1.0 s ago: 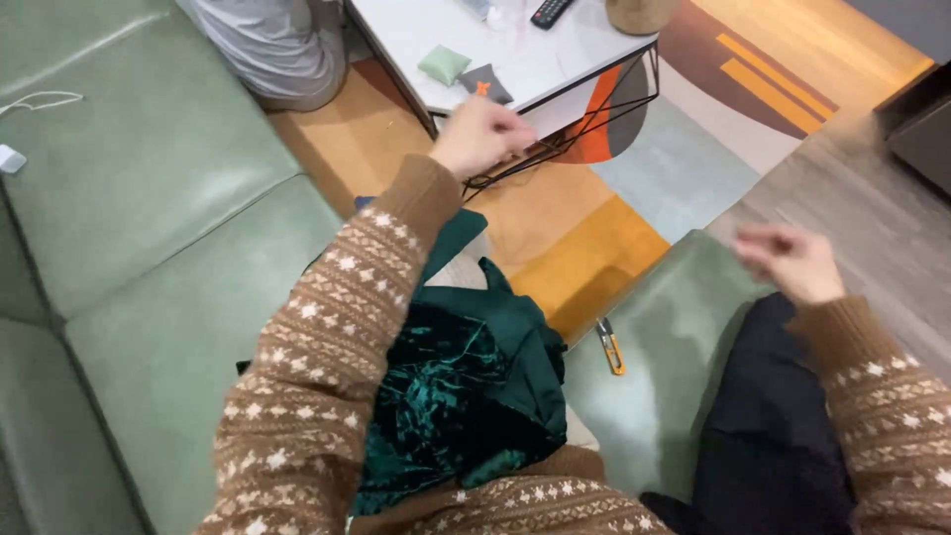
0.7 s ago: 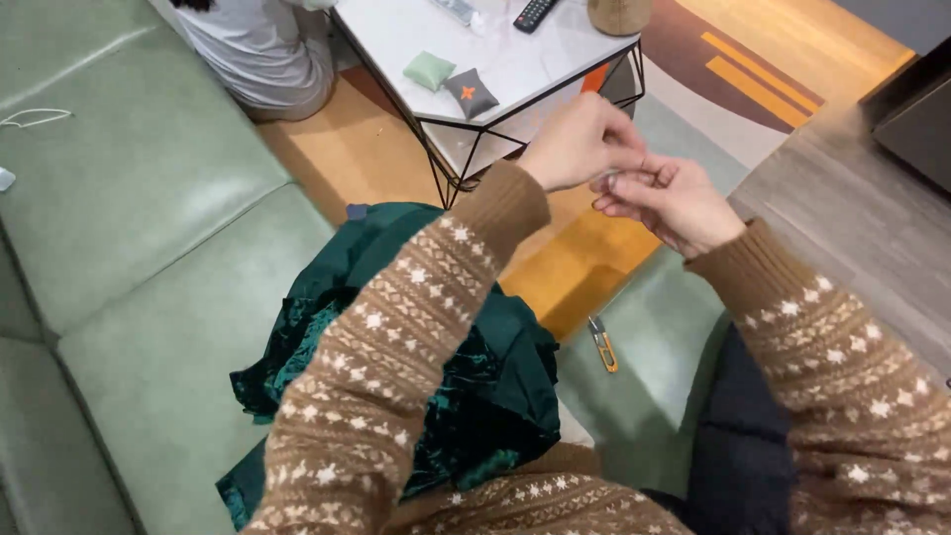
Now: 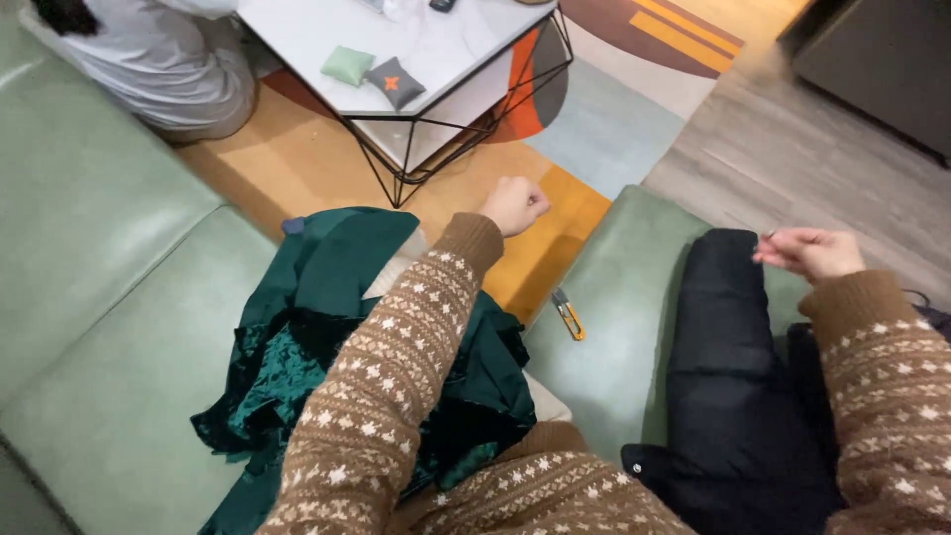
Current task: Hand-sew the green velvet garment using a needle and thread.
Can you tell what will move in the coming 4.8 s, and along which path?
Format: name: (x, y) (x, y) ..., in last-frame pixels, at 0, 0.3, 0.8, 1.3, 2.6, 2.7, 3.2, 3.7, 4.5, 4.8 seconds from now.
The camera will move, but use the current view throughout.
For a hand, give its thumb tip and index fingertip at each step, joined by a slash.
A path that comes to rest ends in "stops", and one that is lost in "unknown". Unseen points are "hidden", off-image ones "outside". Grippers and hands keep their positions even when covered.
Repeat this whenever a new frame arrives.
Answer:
green velvet garment: (342, 357) (342, 357) (342, 357) (342, 357) (342, 357) (342, 357) (297, 446) (282, 463) (271, 483) (266, 488)
sewing needle with dark green thread: (759, 247) hidden hidden hidden hidden hidden (447, 374) (400, 398) (357, 386) (354, 389)
left hand: (539, 206)/(536, 216) (532, 219)/(532, 194) (532, 250)/(536, 224) (670, 215)/(674, 213) (477, 203)/(466, 199) (414, 244)/(393, 243) (373, 321)/(381, 312) (275, 299)/(274, 277) (349, 400)/(365, 393) (355, 397)/(370, 391)
right hand: (769, 244)/(766, 242) (816, 322)/(804, 286) (718, 268)/(686, 294) (705, 208)/(657, 216) (601, 289)/(588, 267) (554, 332)/(545, 315) (448, 381)/(445, 365) (402, 407)/(395, 392) (376, 389)/(360, 380) (359, 386)/(361, 379)

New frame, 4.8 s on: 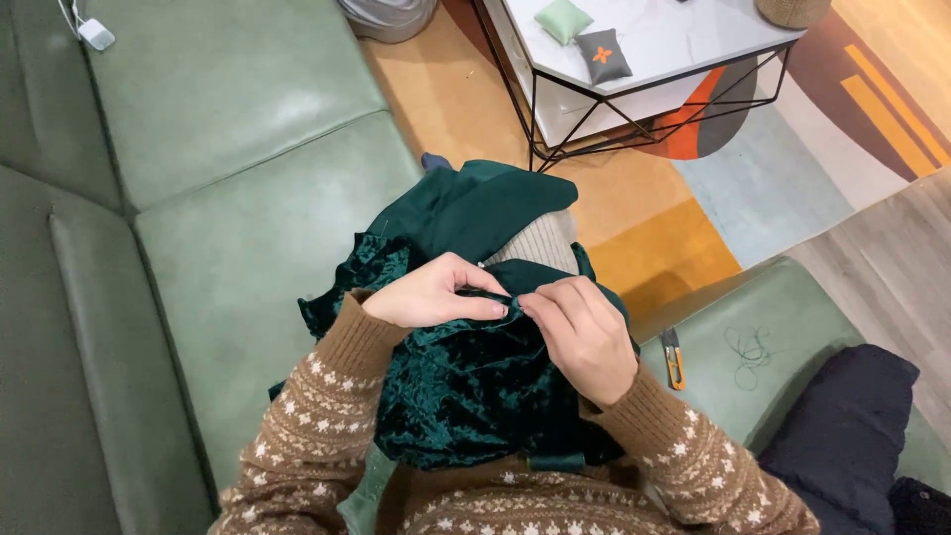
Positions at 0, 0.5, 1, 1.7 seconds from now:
sewing needle with dark green thread: (517, 300) (557, 296) (520, 293) (578, 294)
left hand: (506, 308)/(517, 309) (497, 298)/(506, 302) (511, 301)/(518, 305) (501, 287)/(499, 288)
right hand: (523, 300)/(526, 295) (567, 296)/(560, 295) (529, 296)/(531, 294) (590, 292)/(583, 292)

